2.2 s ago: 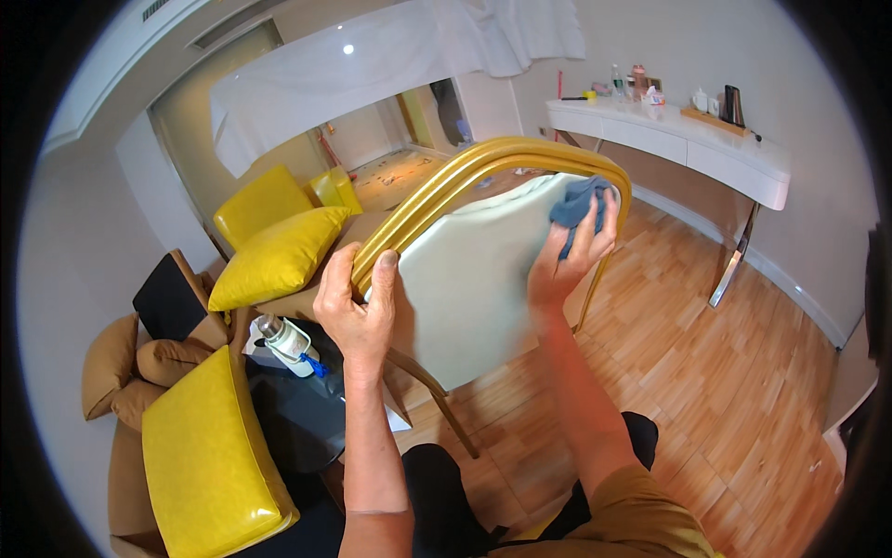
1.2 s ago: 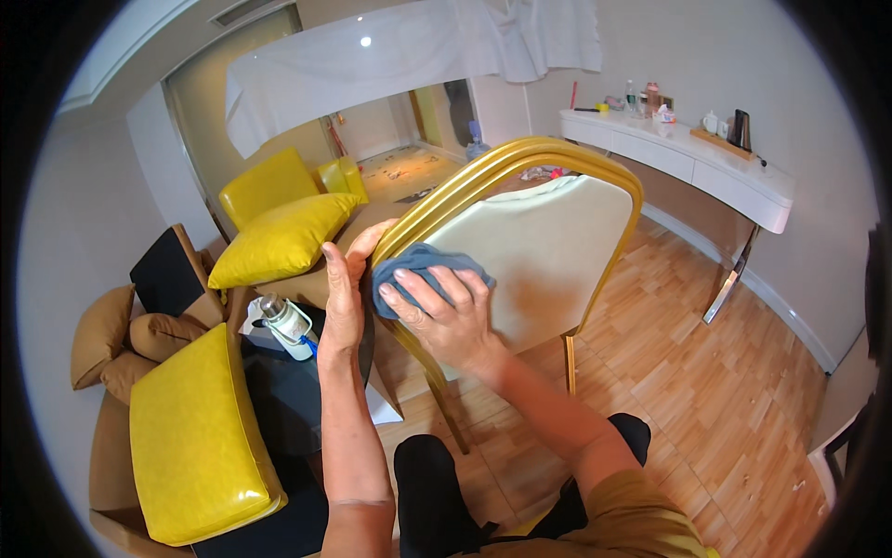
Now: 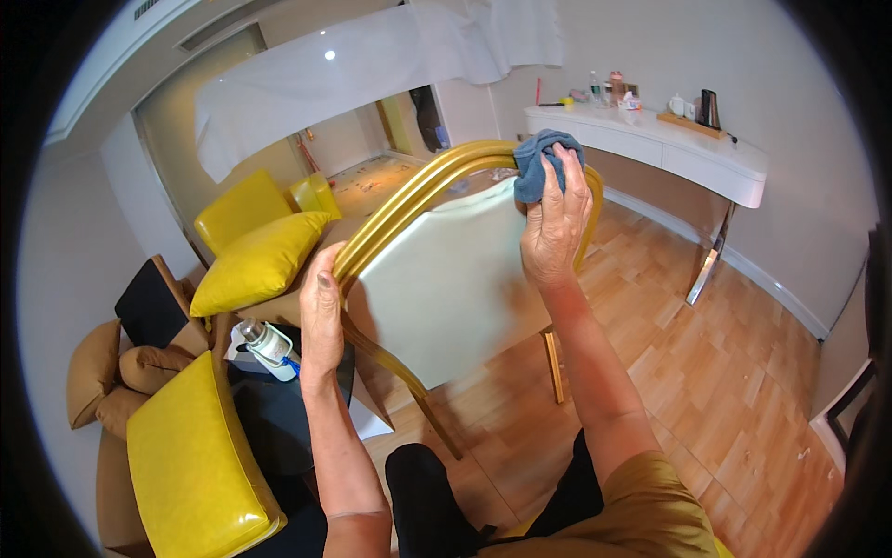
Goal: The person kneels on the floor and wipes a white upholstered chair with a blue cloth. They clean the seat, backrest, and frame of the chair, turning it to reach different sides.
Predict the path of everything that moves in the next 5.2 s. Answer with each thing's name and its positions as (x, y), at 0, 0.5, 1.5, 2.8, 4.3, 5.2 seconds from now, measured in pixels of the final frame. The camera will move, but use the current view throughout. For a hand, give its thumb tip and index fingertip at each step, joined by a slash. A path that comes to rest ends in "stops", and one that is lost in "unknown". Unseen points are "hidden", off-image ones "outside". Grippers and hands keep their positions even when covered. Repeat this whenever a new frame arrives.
white upholstered chair with gold frame: (453, 296) (455, 296) (461, 308) (442, 267) (441, 239) (454, 242)
blue cleaning cloth: (545, 162) (577, 217) (569, 315) (572, 258) (484, 210) (379, 206)
left hand: (323, 269)/(347, 245) (360, 266)/(349, 245) (423, 378)/(415, 377) (396, 318)/(398, 340) (388, 284)/(397, 305) (370, 307)/(403, 314)
right hand: (535, 193)/(538, 156) (566, 239)/(585, 214) (564, 317)/(563, 313) (571, 249)/(561, 252) (467, 237)/(474, 206) (376, 239)/(364, 206)

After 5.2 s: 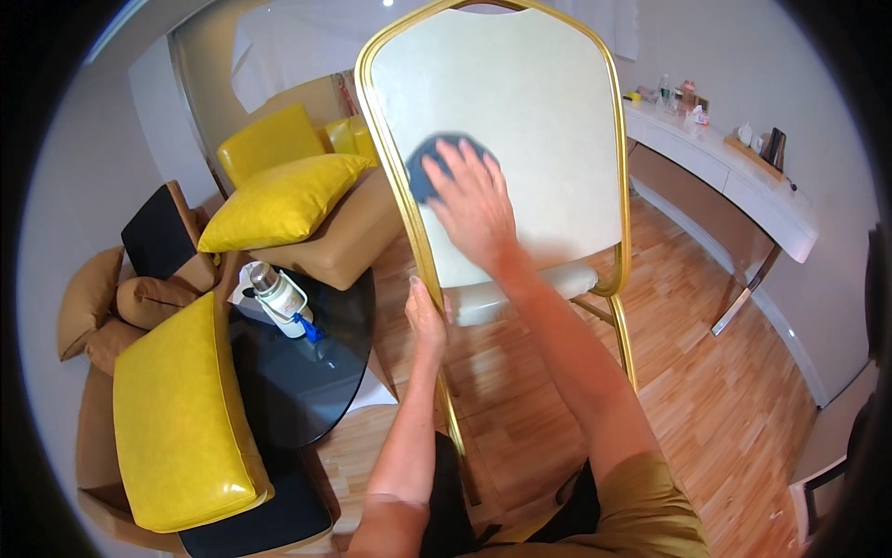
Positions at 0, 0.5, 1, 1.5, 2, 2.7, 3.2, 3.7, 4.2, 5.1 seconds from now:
blue cleaning cloth: (446, 165) (440, 262) (601, 231) (444, 318) (465, 326) (468, 303) (581, 261) (557, 268) (520, 287) (461, 335)
left hand: (409, 278)/(443, 291) (412, 292)/(430, 280) (433, 315)/(450, 322) (413, 327)/(434, 310) (423, 308)/(440, 290) (437, 316)/(447, 319) (439, 310)/(447, 323) (438, 324)/(446, 330) (438, 329)/(450, 338) (450, 322)/(441, 326)
right hand: (434, 203)/(428, 161) (443, 296)/(423, 270) (574, 246)/(596, 221) (440, 340)/(449, 309) (464, 347)/(474, 318) (474, 328)/(466, 309) (578, 277)/(583, 261) (557, 268)/(564, 257) (507, 300)/(510, 286) (460, 342)/(462, 320)

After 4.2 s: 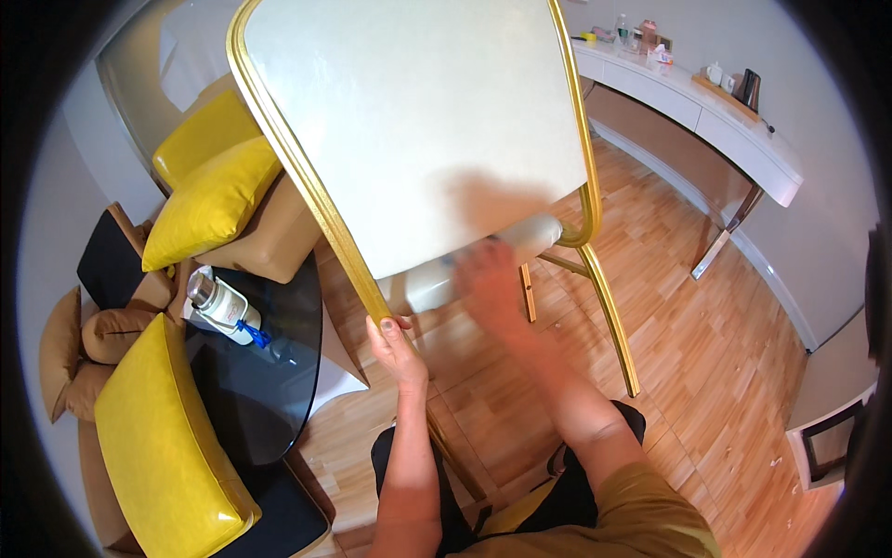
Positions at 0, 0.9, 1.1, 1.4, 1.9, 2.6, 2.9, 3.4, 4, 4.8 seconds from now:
white upholstered chair with gold frame: (449, 174) (456, 171) (454, 170) (455, 177) (457, 176) (460, 167) (458, 168) (469, 170) (457, 162) (451, 171)
blue cleaning cloth: (471, 254) (411, 317) (412, 329) (409, 334) (412, 359) (437, 418) (393, 297) (406, 330) (404, 332) (460, 279)
left hand: (380, 320)/(398, 324) (393, 308)/(384, 314) (395, 311)/(385, 318) (397, 315)/(385, 325) (397, 311)/(384, 319) (404, 303)/(395, 308) (392, 305)/(399, 301) (353, 312)/(392, 295) (352, 298)/(383, 287) (416, 304)/(397, 303)
right hand: (458, 271)/(459, 254) (412, 325)/(410, 301) (415, 337)/(409, 314) (409, 345)/(407, 311) (403, 385)/(403, 353) (446, 431)/(435, 408) (406, 318)/(392, 278) (421, 351)/(402, 335) (418, 356)/(406, 334) (479, 280)/(465, 257)

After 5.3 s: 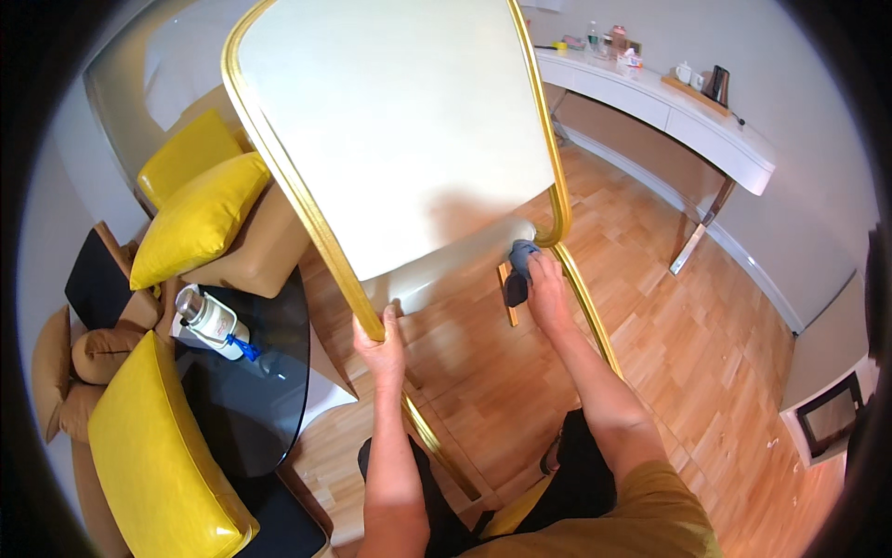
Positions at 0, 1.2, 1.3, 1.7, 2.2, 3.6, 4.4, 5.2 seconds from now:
white upholstered chair with gold frame: (425, 181) (412, 173) (416, 171) (409, 181) (404, 171) (418, 168) (428, 163) (429, 156)
blue cleaning cloth: (520, 269) (560, 270) (564, 272) (549, 303) (535, 310) (518, 300) (536, 314) (537, 337)
left hand: (389, 308)/(379, 308) (370, 296)/(365, 304) (371, 295)/(366, 303) (346, 277)/(343, 286) (337, 256)/(326, 260) (527, 384)/(525, 380) (537, 380)/(532, 376) (545, 398)/(517, 364)
right hand: (534, 273)/(530, 254) (559, 288)/(563, 262) (562, 290)/(565, 264) (539, 323)/(559, 294) (525, 319)/(537, 308) (527, 294)/(523, 310) (526, 317)/(546, 301) (525, 349)/(542, 342)

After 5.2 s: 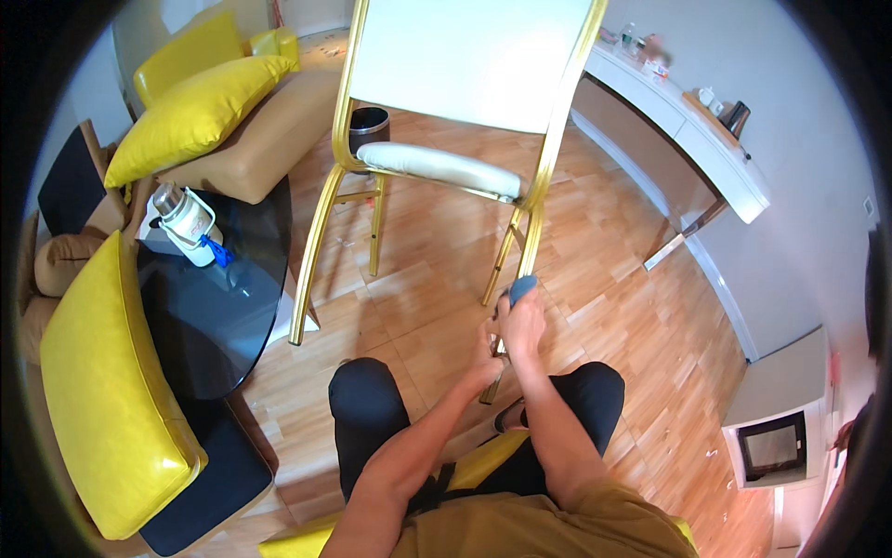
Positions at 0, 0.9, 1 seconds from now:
left hand: (515, 354)/(492, 315) (538, 268)/(518, 255) (538, 269)/(517, 254)

